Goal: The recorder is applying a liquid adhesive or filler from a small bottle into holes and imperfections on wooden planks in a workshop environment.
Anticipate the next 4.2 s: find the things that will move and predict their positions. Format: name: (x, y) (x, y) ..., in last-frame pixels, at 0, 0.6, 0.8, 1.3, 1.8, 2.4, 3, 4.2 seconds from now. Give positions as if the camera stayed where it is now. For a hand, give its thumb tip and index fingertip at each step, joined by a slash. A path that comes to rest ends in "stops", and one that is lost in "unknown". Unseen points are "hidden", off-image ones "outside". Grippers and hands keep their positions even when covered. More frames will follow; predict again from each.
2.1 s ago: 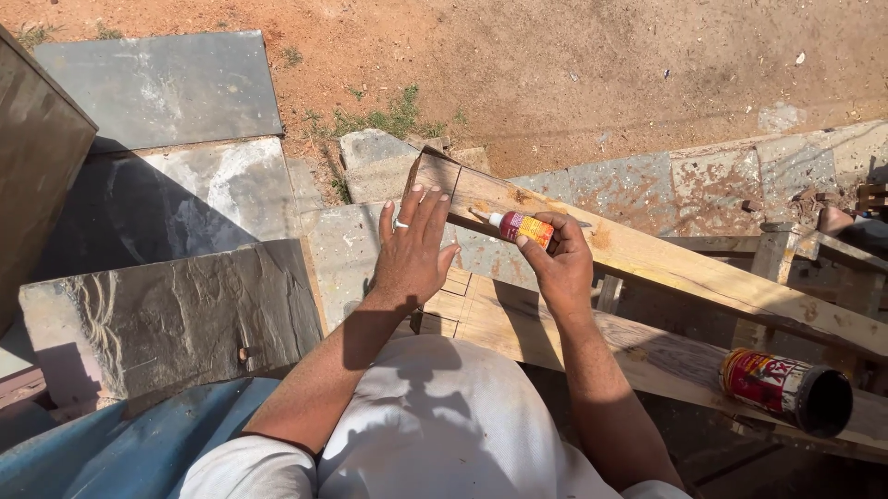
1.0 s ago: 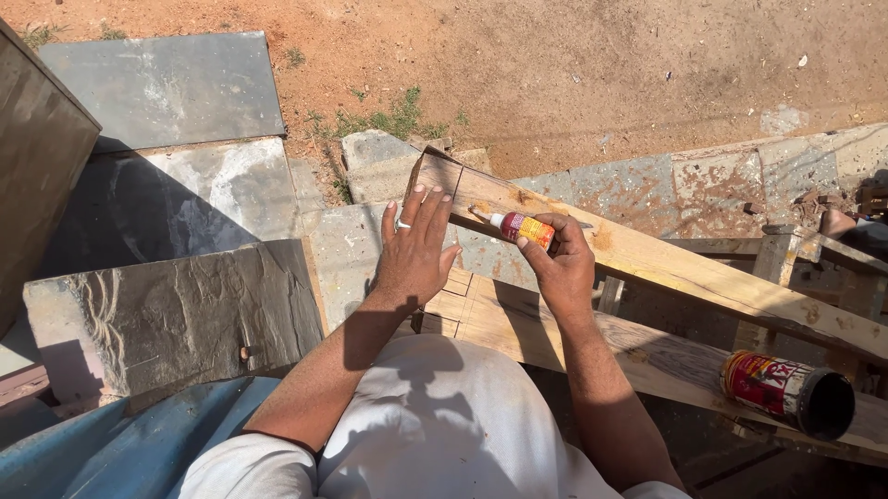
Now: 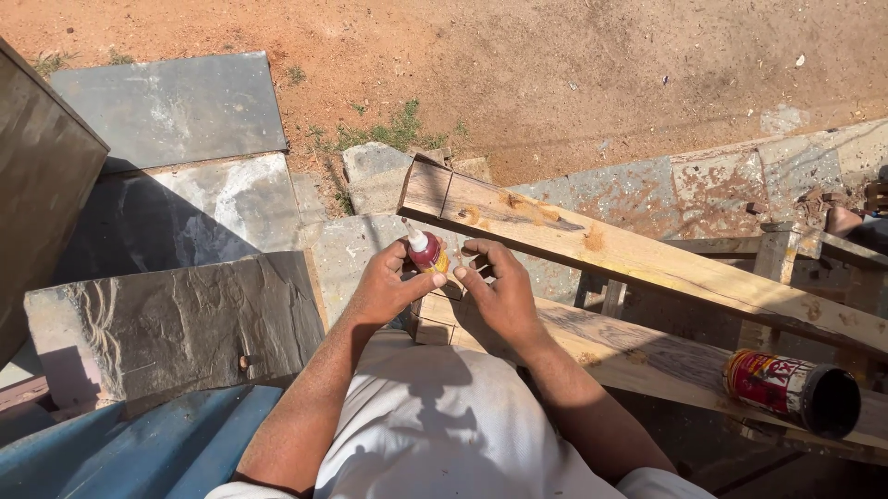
small maroon and yellow glue bottle: (425, 251) (416, 241) (418, 242) (420, 243) (422, 243) (424, 241) (446, 252) (519, 239)
left hand: (443, 280)/(438, 248) (435, 267)/(424, 241) (436, 267)/(427, 242) (439, 267)/(429, 244) (440, 267)/(432, 245) (444, 268)/(434, 244) (460, 280)/(449, 243) (459, 301)/(452, 278)
right hand: (456, 271)/(468, 245) (457, 263)/(482, 215) (450, 272)/(470, 223) (454, 261)/(482, 217) (448, 276)/(470, 222) (472, 258)/(484, 225) (483, 270)/(490, 264) (516, 250)/(530, 229)

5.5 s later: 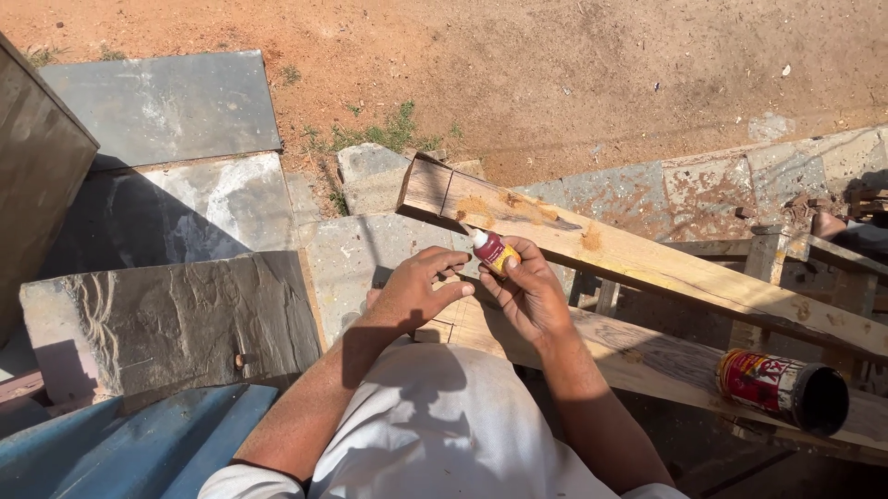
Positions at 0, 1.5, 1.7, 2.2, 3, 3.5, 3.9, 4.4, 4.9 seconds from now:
small maroon and yellow glue bottle: (494, 251) (449, 243) (478, 297) (565, 352) (643, 416) (670, 414) (699, 339) (730, 365) (727, 385)
red and black open tin can: (781, 390) (781, 390) (781, 390) (781, 390) (781, 390) (781, 390) (803, 368) outside outside
left hand: (470, 293)/(465, 266) (462, 268)/(458, 232) (481, 324)/(492, 282) (552, 375)/(584, 341) (640, 436)/(673, 411) (675, 439)/(701, 411) (700, 360)/(705, 327) (728, 385)/(737, 350) (730, 403)/(735, 370)
right hand: (511, 257)/(503, 243) (477, 295)/(489, 285) (504, 315)/(485, 296) (586, 370)/(562, 336) (645, 437)/(628, 393) (677, 431)/(665, 399) (732, 384)/(740, 380) (821, 412)/(833, 405) (781, 349)/(778, 344)

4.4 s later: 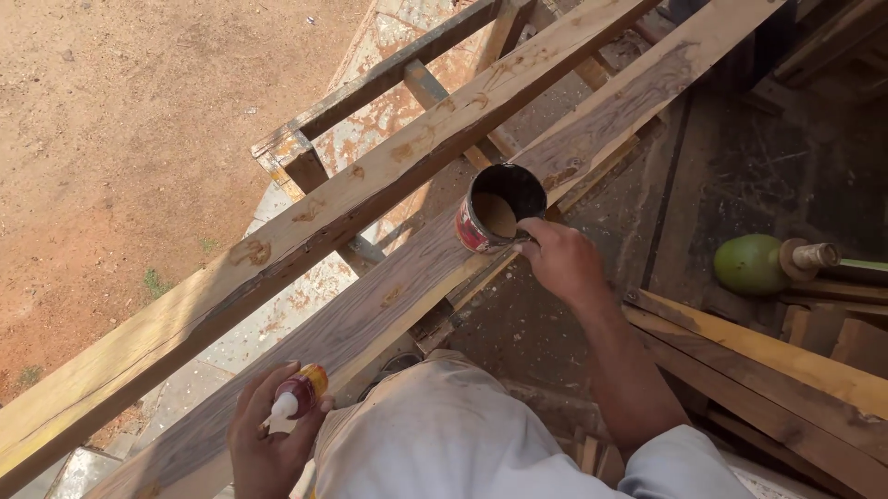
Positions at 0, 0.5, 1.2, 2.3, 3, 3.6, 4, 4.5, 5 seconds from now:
small maroon and yellow glue bottle: (298, 392) (315, 412) (322, 406) (297, 429) stops
red and black open tin can: (499, 208) (488, 223) stops
left hand: (329, 401)/(296, 367) (348, 414)/(305, 392) (352, 411)/(314, 385) (326, 436)/(287, 407) stops
right hand: (518, 246)/(522, 225) (504, 177)/(502, 173) (522, 194)/(525, 187) (391, 241)/(380, 241) (383, 232)/(386, 245) (387, 226)/(383, 241) (386, 229)/(383, 242) (380, 237)/(383, 247) (383, 241)/(382, 250)

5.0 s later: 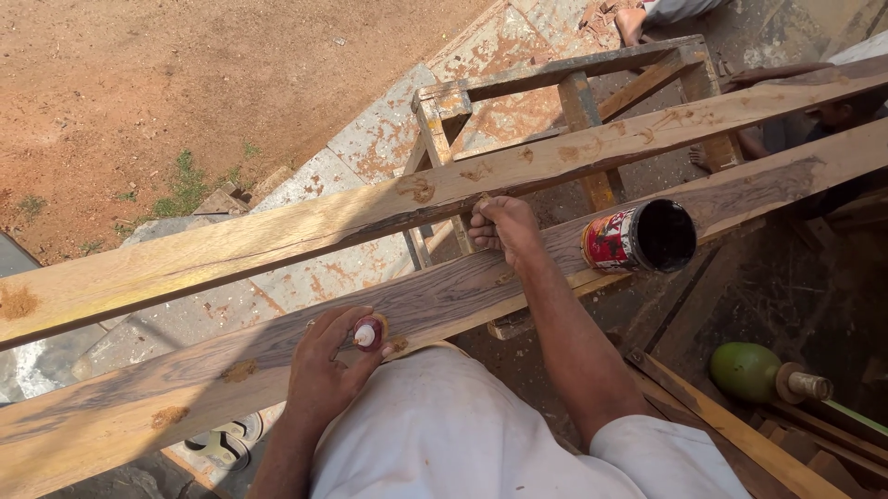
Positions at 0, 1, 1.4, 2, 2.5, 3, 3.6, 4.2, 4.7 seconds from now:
right hand: (484, 204)/(479, 211) (483, 193)/(478, 208) (484, 203)/(481, 210) (623, 227)/(621, 220) (605, 223)/(601, 219) (599, 212)/(595, 210) (627, 228)/(623, 236) (487, 188)/(479, 196) (479, 192)/(475, 200)

